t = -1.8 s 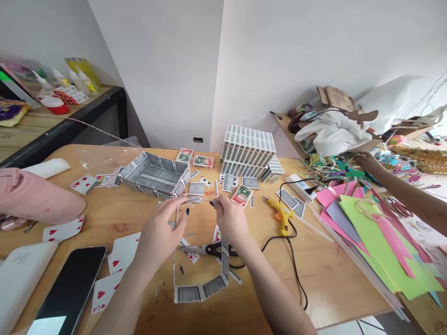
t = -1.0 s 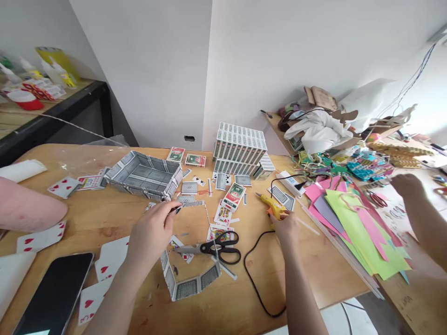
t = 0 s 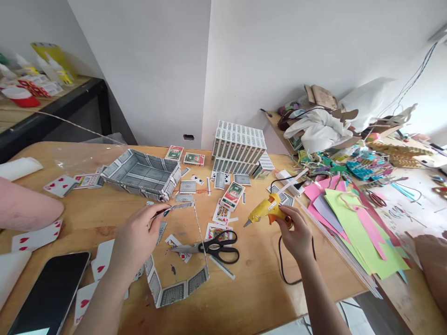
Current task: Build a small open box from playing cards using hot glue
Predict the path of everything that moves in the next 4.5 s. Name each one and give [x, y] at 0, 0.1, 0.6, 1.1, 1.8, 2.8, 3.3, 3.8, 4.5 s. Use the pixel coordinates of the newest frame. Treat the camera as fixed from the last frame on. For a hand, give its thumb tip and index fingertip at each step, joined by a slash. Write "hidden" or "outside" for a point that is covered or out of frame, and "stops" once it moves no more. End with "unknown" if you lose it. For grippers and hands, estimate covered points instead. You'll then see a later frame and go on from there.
loop of glued playing-card strips: [182, 289] [182, 289] [181, 292] [190, 288] [212, 189] [171, 190] [165, 197] [167, 197] [172, 175]
open grey playing-card box: [141, 174] [141, 174] [141, 174] [141, 174] [139, 175] hidden [156, 205] stops
yellow hot glue gun: [267, 209] [261, 206] stops
left hand: [160, 215]/[168, 208] [161, 215]/[169, 208] [166, 214]/[173, 207] [181, 212]/[195, 210] [153, 195]/[158, 192] unknown
right hand: [279, 218]/[278, 210] [273, 214]/[271, 206] [271, 209]/[268, 202] [204, 214]/[198, 206] [244, 198]/[240, 197] [204, 184]/[203, 182] [200, 196]/[198, 176] [198, 184]/[201, 172] [207, 177]/[201, 180]

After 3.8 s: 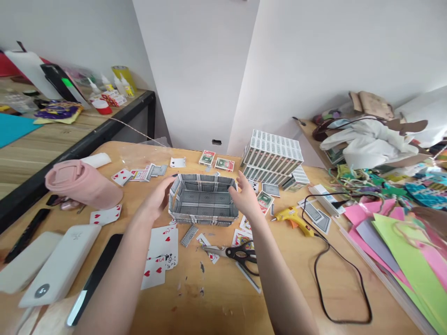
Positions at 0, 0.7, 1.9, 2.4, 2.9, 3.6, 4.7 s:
loop of glued playing-card strips: [203, 197] [209, 178] [205, 180] [207, 181] [207, 183] [207, 185] [207, 204]
right hand: [231, 189]/[233, 177] [240, 183]/[233, 185] [232, 181]/[227, 187] [234, 179]/[232, 187] [236, 183]/[233, 188] [248, 190]/[244, 182] [238, 233]/[238, 234]

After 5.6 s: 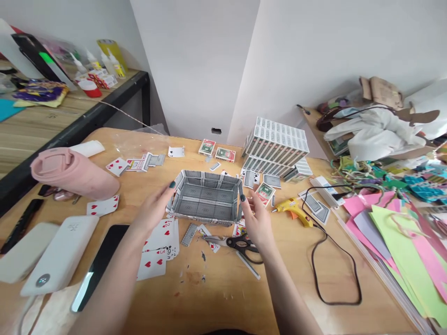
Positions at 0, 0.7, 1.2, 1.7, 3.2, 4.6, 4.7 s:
loop of glued playing-card strips: [207, 195] [211, 194] [242, 165] [234, 170] [233, 177] stops
open grey playing-card box: [207, 200] [207, 200] [211, 197] [206, 210] [208, 213] stops
right hand: [244, 199]/[246, 191] [247, 209]/[243, 220] [259, 184]/[256, 186] [257, 181]/[252, 192] [237, 202]/[238, 199] [222, 234]/[230, 209] [229, 234]/[231, 209]

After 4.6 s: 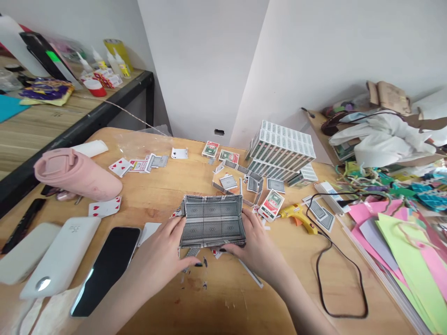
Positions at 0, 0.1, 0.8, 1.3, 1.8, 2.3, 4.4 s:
loop of glued playing-card strips: [237, 182] [237, 182] [237, 182] [237, 182] [237, 182] [237, 182] [205, 222]
left hand: [194, 250]/[188, 221] [188, 243]/[185, 223] [187, 236]/[182, 225] [186, 233]/[188, 215] [200, 226]/[206, 206] [205, 222]/[212, 202] [218, 233]/[226, 218]
right hand: [226, 241]/[234, 215] [233, 241]/[235, 215] [239, 237]/[241, 224] [238, 242]/[237, 220] [230, 230]/[227, 213] [230, 226]/[224, 207] [229, 228]/[218, 231]

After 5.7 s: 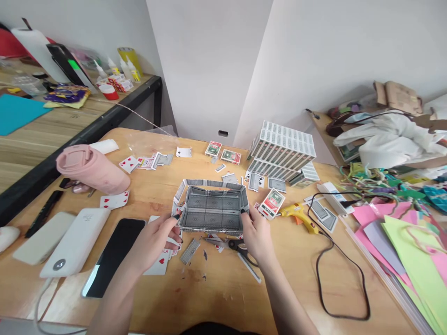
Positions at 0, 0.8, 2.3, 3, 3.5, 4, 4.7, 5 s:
loop of glued playing-card strips: [211, 189] [213, 187] [213, 182] [212, 180] [215, 176] [219, 179] [219, 180] [222, 181]
open grey playing-card box: [213, 210] [213, 206] [216, 205] [217, 203] [217, 203] [217, 202] [217, 203] [221, 204]
left hand: [180, 219]/[181, 228] [188, 186]/[193, 182] [192, 178]/[189, 184] [187, 169]/[196, 176] [196, 185]/[197, 174] [196, 197]/[200, 175] [199, 192]/[199, 171] [202, 191]/[206, 175]
right hand: [245, 213]/[238, 218] [245, 202]/[236, 206] [247, 202]/[245, 215] [247, 199]/[240, 206] [245, 181]/[240, 186] [249, 183]/[246, 190] [249, 187]/[246, 192] [248, 187]/[247, 195]

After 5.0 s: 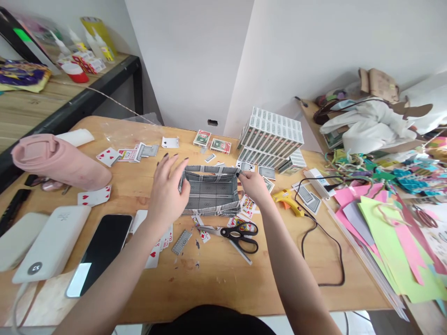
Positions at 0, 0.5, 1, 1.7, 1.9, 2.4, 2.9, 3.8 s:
loop of glued playing-card strips: [210, 171] [205, 167] [220, 166] [217, 160] [219, 159] [222, 160] [223, 161] [221, 158]
open grey playing-card box: [209, 194] [201, 185] [205, 169] [203, 170] [205, 169] stops
left hand: [189, 182]/[193, 165] [213, 203]/[216, 209] [186, 191]/[194, 179] [195, 201]/[196, 190] [194, 198]/[197, 194] [195, 198]/[193, 199] [194, 196]/[194, 199] [194, 204]/[198, 192]
right hand: [238, 176]/[237, 184] [238, 179]/[232, 179] [224, 185]/[232, 172] [217, 200]/[217, 197] [215, 198]/[218, 197] [213, 196]/[217, 196] [212, 195]/[211, 196] [197, 192]/[200, 202]

